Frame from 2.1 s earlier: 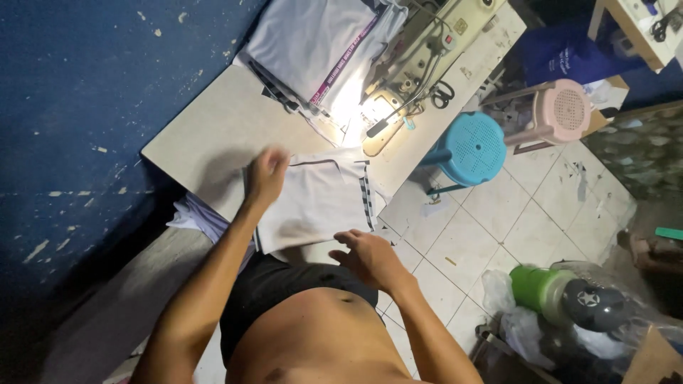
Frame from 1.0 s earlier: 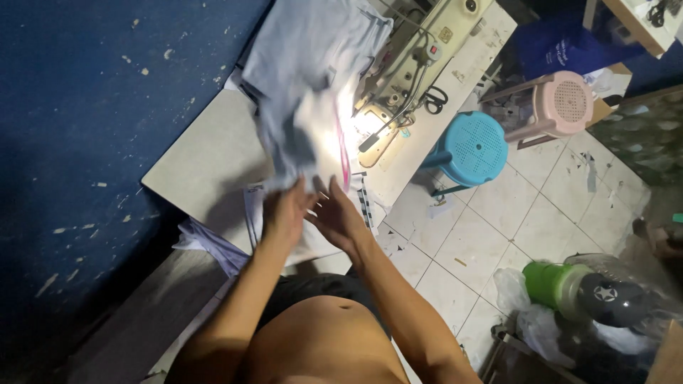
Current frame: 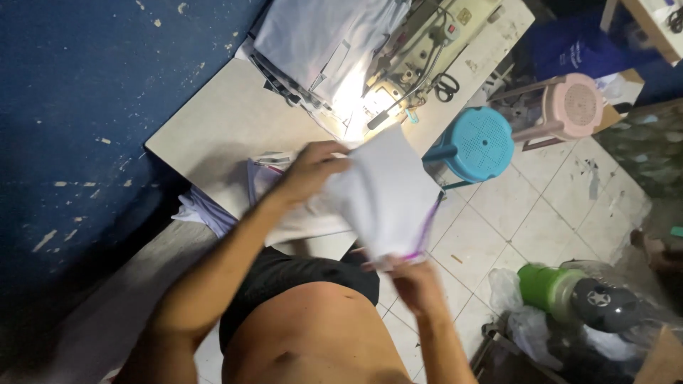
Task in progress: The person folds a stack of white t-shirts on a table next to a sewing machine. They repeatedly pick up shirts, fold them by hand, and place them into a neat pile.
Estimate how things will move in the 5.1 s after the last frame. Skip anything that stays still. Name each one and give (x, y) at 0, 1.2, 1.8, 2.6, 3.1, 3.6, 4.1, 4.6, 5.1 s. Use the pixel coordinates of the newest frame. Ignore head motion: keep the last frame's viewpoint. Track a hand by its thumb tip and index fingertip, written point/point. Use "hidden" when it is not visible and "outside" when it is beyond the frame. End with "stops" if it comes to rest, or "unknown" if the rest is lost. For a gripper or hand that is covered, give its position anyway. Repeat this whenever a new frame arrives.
white shirt with purple printed stripe: (384, 197) (314, 187) (314, 187) (314, 187) (314, 187) hidden hidden hidden hidden
white shirt with dark edging: (326, 48) (326, 48) (341, 30) (291, 173) (391, 187) (313, 186) stops
white shirt with purple printed stripe: hidden hidden hidden (327, 30) (327, 30) (327, 30) (327, 30) (329, 22) (315, 162)
left hand: (349, 163)/(354, 158) (265, 56)/(261, 41) (305, 49)/(290, 44) (270, 202)/(249, 205) (389, 160)/(373, 154) (252, 167)/(235, 155) (268, 36)/(262, 37) (283, 39)/(268, 38) (308, 146)/(308, 133)
right hand: (388, 272)/(376, 267) (354, 254)/(356, 242) (339, 198)/(335, 195) (323, 196)/(323, 197) (427, 220)/(421, 214) (347, 253)/(343, 241) (371, 253)/(368, 243) (341, 189)/(341, 185) (325, 170)/(311, 174)

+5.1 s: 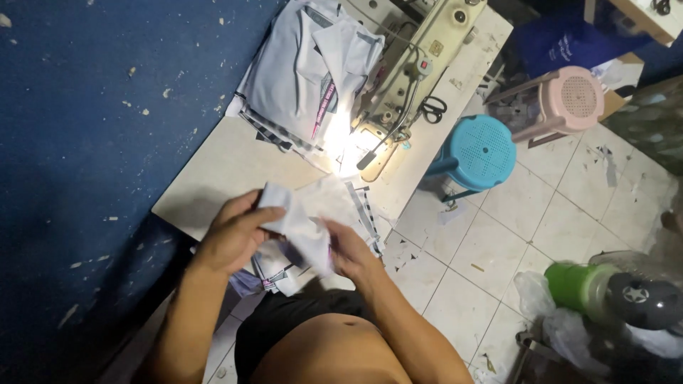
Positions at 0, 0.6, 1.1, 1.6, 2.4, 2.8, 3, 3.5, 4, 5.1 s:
white shirt with purple printed stripe: (299, 224) (329, 237) (304, 229) (304, 229) (304, 229) (304, 229) (304, 229) hidden hidden hidden
white shirt with purple printed stripe: (307, 75) (307, 75) (307, 75) (313, 73) (315, 112) (335, 235) (351, 238) (317, 258) stops
white shirt with grey edge marks: hidden hidden hidden hidden (310, 96) (310, 96) (310, 96) (310, 96) (312, 86) (379, 227)
left hand: (288, 212)/(289, 197) (283, 229)/(281, 206) (259, 115)/(259, 125) (276, 86)/(257, 90) (310, 128)/(306, 127) (312, 212)/(313, 209) (311, 216)/(312, 209) (238, 210)/(235, 207) (276, 105)/(264, 103) (346, 202)/(335, 181)
right hand: (316, 217)/(303, 223) (337, 271)/(341, 283) (353, 263)/(354, 254) (369, 271)/(369, 265) (368, 218)/(330, 228) (366, 240)/(357, 239) (394, 242)/(386, 239) (343, 290)/(340, 285) (373, 273)/(369, 268) (419, 257)/(407, 251)

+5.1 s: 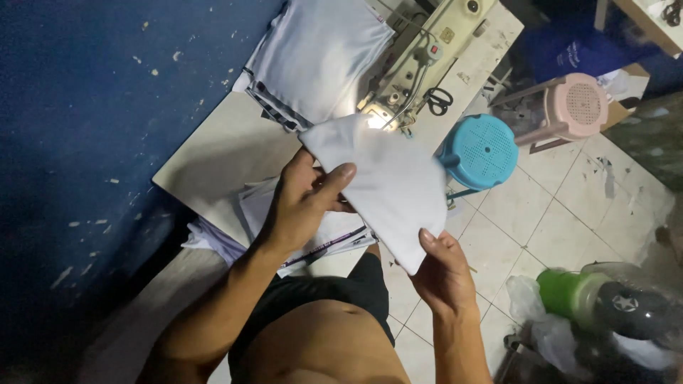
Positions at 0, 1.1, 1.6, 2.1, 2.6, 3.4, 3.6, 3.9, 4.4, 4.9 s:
white shirt with grey edge marks: (384, 187) (301, 233) (301, 233) (301, 233) (301, 233) (301, 233) hidden hidden hidden hidden
plain white shirt: (318, 59) (318, 59) (333, 65) (369, 149) (367, 189) (308, 184) (313, 203) stops
white shirt with purple printed stripe: hidden hidden hidden (323, 57) (323, 57) (323, 57) (323, 57) (323, 57) (323, 57) (337, 49)
left hand: (353, 163)/(343, 146) (380, 49)/(380, 44) (364, 32)/(381, 16) (376, 162)/(385, 167) (309, 160)/(320, 143) (248, 223)/(256, 205) (244, 284)/(253, 252) (309, 128)/(313, 127) (338, 17)/outside (346, 44)/(348, 34)
right hand: (420, 229)/(408, 224) (369, 264)/(368, 251) (383, 234)/(381, 224) (362, 194)/(398, 131) (402, 227)/(398, 218) (392, 214)/(382, 194) (370, 253)/(352, 239) (361, 254)/(360, 243) (392, 281)/(396, 276) (401, 235)/(400, 231)

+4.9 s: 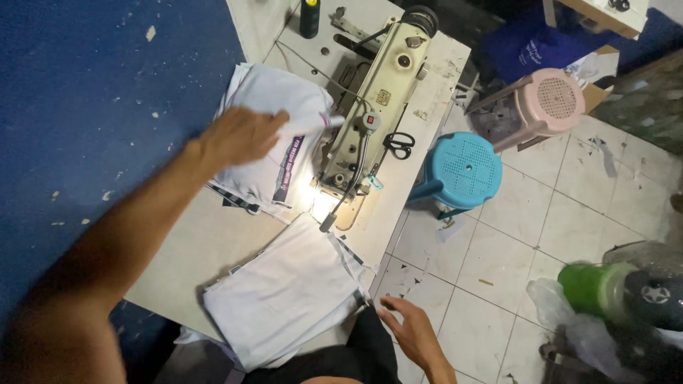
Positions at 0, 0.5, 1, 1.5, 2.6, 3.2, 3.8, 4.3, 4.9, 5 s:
white shirt with purple printed stripe: (275, 133) (309, 359) (383, 353) (297, 281) (287, 307) (287, 307) (287, 307) (287, 307) hidden hidden
plain white shirt: hidden (273, 134) (273, 134) (273, 134) (273, 134) (283, 135) (280, 172) (308, 317) (286, 292) (291, 296)
left hand: (276, 137)/(277, 126) (284, 377)/(288, 355) outside (252, 352)/(253, 351) (293, 94)/(307, 75) (283, 93)/(295, 83) (283, 165)/(276, 164) (243, 303)/(243, 288) (220, 349)/(214, 342) (212, 365)/(213, 369)
right hand: (379, 309)/(380, 300) (334, 349)/(336, 325) (414, 334)/(397, 316) (301, 337)/(292, 304) (367, 327)/(371, 316) (362, 314)/(365, 301) (343, 302)/(347, 277) (339, 315)/(321, 304) (321, 305)/(343, 274) (337, 325)/(343, 294)

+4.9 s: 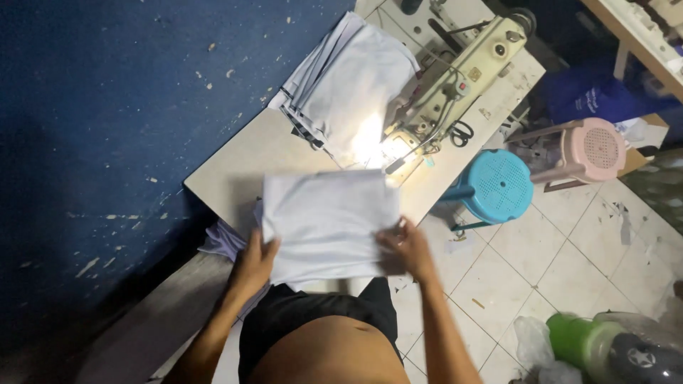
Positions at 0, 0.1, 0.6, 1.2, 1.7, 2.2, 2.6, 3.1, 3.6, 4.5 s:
white shirt with magenta corner: (361, 91) (361, 91) (361, 91) (364, 96) (356, 183) (337, 218) (350, 216) stops
white shirt with purple stripe and checked hem: hidden hidden hidden hidden (362, 77) (362, 77) (362, 77) (362, 77) (373, 92) (326, 234)
left hand: (281, 239)/(270, 237) (258, 259)/(255, 265) (380, 92)/(384, 97) (397, 70)/(400, 54) (383, 132)/(367, 116) (270, 212)/(261, 193) (256, 247)/(243, 236) (386, 71)/(401, 64) (390, 53)/(400, 53) (293, 187)/(282, 196)
right hand: (373, 234)/(393, 219) (375, 261)/(385, 238) (407, 271)/(414, 261) (411, 289)/(417, 285) (390, 234)/(335, 240) (412, 223)/(407, 206) (376, 269)/(393, 254) (404, 267)/(405, 262) (409, 265)/(408, 264) (368, 241)/(355, 233)

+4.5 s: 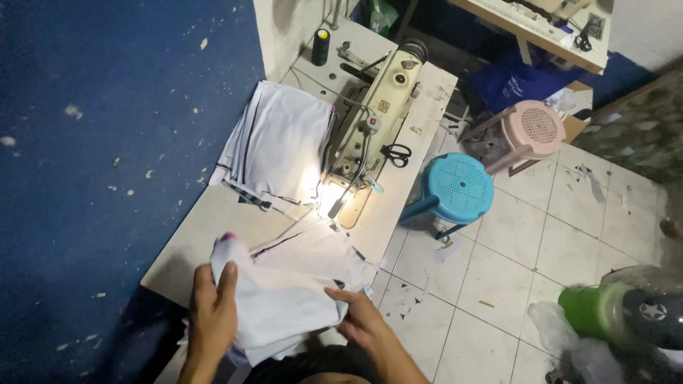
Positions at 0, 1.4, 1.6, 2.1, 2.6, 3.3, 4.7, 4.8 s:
white shirt with purple stripe and checked hem: (280, 301) (288, 279) stops
left hand: (229, 267)/(224, 278) (262, 295)/(218, 297) (261, 294)/(220, 295) (264, 292)/(221, 293) (262, 288)/(221, 285) (262, 279)/(220, 275) unknown
right hand: (325, 293)/(314, 288) (281, 287)/(289, 254) (284, 285)/(291, 252) (284, 285)/(289, 251) (283, 282)/(292, 251) (286, 265)/(313, 237) (321, 122)/(324, 109) (323, 121)/(326, 108)

